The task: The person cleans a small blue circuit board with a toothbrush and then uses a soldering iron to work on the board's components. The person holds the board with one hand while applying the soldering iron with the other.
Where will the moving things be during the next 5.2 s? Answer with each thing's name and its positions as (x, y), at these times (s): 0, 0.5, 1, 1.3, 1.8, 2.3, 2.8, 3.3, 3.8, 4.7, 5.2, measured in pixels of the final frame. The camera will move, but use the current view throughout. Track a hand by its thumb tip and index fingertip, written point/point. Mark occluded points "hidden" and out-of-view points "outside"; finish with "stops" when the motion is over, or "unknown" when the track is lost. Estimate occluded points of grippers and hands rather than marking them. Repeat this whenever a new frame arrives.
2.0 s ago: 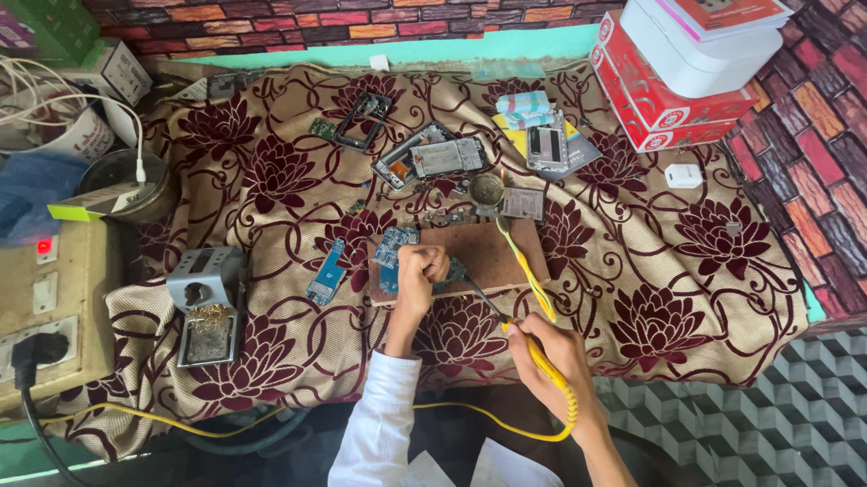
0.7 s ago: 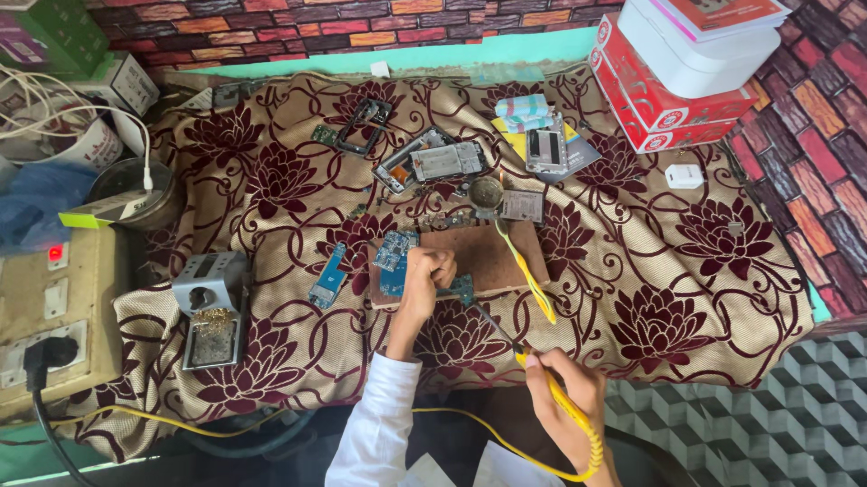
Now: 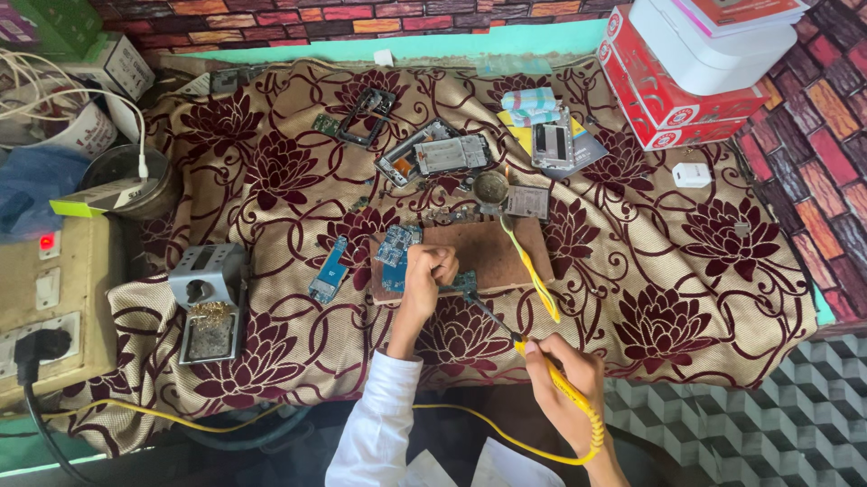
yellow soldering iron: (546, 365) (547, 364) (538, 363) (544, 365) (538, 363) (549, 358) (547, 360) (547, 359) (549, 360) (533, 362) (533, 354)
right hand: (531, 346)/(538, 360) (530, 344)/(537, 359) (518, 351)/(525, 361) (524, 344)/(539, 364) (519, 348)/(531, 361) (535, 340)/(545, 358) (532, 341)/(541, 357) (533, 340)/(540, 357) (534, 340)/(542, 357) (511, 344)/(527, 363) (515, 334)/(530, 355)

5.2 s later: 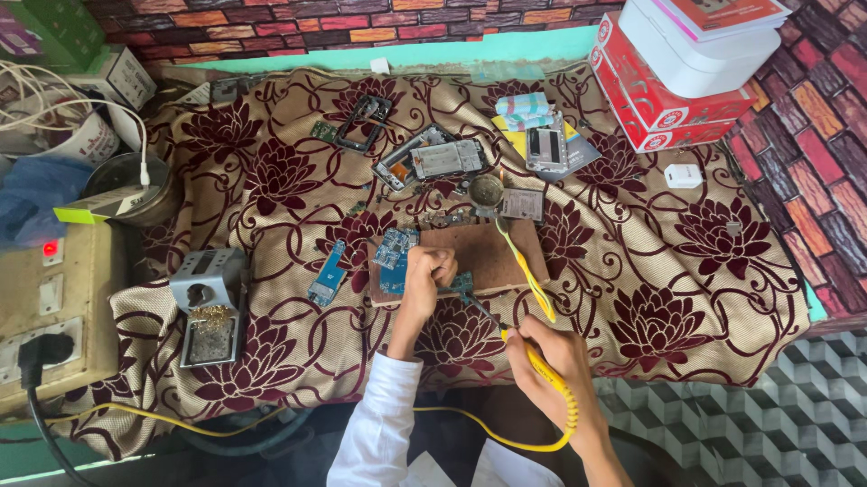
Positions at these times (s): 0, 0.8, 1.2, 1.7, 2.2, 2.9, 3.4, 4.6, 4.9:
yellow soldering iron: (530, 352) (526, 356) (533, 346) (530, 347) (531, 350) (524, 354) (523, 348) (544, 331) (552, 330)
right hand: (511, 333)/(527, 353) (504, 345)/(519, 356) (515, 326)/(534, 348) (509, 332)/(529, 348) (510, 334)/(530, 352) (505, 335)/(519, 354) (502, 329)/(520, 343) (525, 319)/(534, 330) (533, 316)/(541, 329)

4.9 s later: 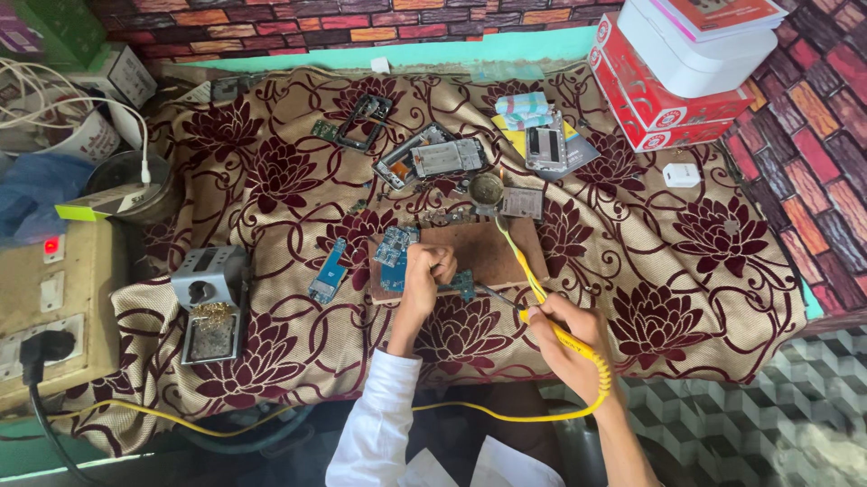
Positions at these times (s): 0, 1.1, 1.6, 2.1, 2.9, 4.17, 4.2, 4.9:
yellow soldering iron: (551, 327) (547, 325) (551, 322) (566, 265) (544, 232) (552, 328) (551, 328) (541, 347)
right hand: (533, 313)/(541, 326) (530, 312)/(538, 325) (532, 309)/(539, 325) (553, 248)/(554, 267) (534, 217)/(534, 232) (532, 317)/(539, 326) (532, 317)/(539, 326) (519, 334)/(531, 345)

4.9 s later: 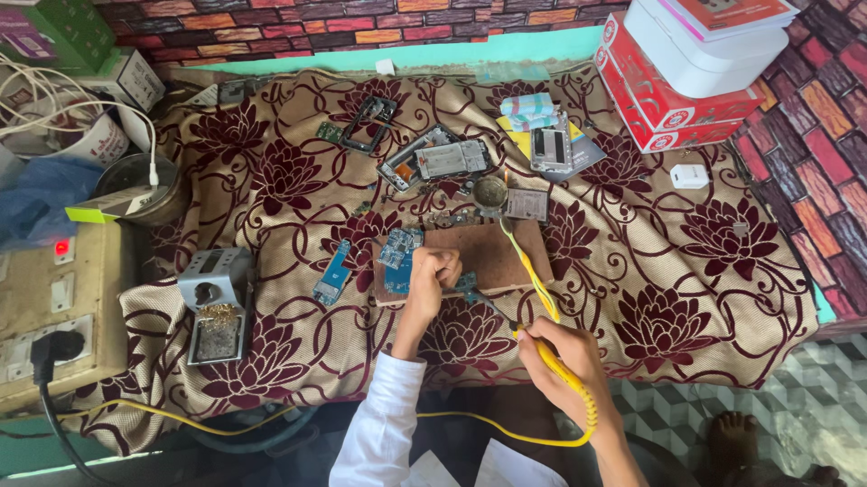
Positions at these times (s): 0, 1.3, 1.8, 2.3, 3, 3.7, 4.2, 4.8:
yellow soldering iron: (542, 349) (546, 354) (544, 350) (543, 343) (535, 344) (545, 336) (541, 336) (558, 321)
right hand: (520, 336)/(532, 347) (529, 340)/(537, 354) (525, 335)/(536, 350) (524, 325)/(537, 343) (511, 332)/(524, 340) (524, 320)/(540, 338) (518, 323)/(534, 333) (537, 308)/(546, 325)

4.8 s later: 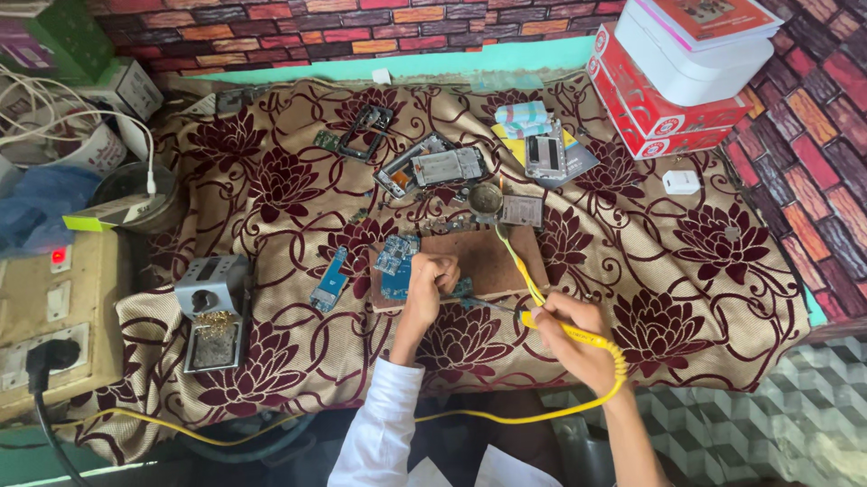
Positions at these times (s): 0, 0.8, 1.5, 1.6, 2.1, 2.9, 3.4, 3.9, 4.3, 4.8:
yellow soldering iron: (557, 326) (544, 317) (546, 317) (546, 317) (546, 316) (545, 312) (545, 309) (560, 314) (545, 312) (526, 286)
right hand: (536, 313)/(545, 330) (525, 317)/(533, 319) (523, 320)/(532, 320) (523, 322)/(532, 320) (525, 318)/(535, 323) (525, 314)/(537, 318) (525, 314)/(537, 313) (536, 307)/(547, 317) (525, 313)/(536, 318) (505, 289)/(527, 291)

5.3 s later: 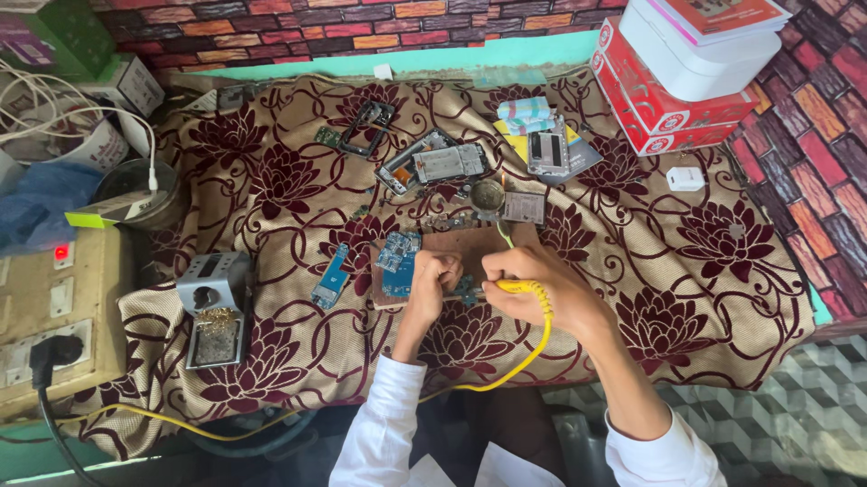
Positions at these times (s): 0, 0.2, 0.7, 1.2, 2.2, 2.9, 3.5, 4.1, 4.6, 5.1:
yellow soldering iron: (503, 285) (499, 288) (505, 286) (503, 282) (503, 282) (548, 335) (537, 345) (538, 353) (542, 368) (529, 373)
right hand: (488, 289)/(507, 282) (482, 291)/(500, 284) (486, 282)/(505, 276) (486, 287)/(505, 285) (488, 288)/(509, 282) (527, 323)/(538, 336) (515, 340)/(527, 346) (515, 343)/(531, 355) (522, 353)/(533, 363) (509, 358)/(520, 370)

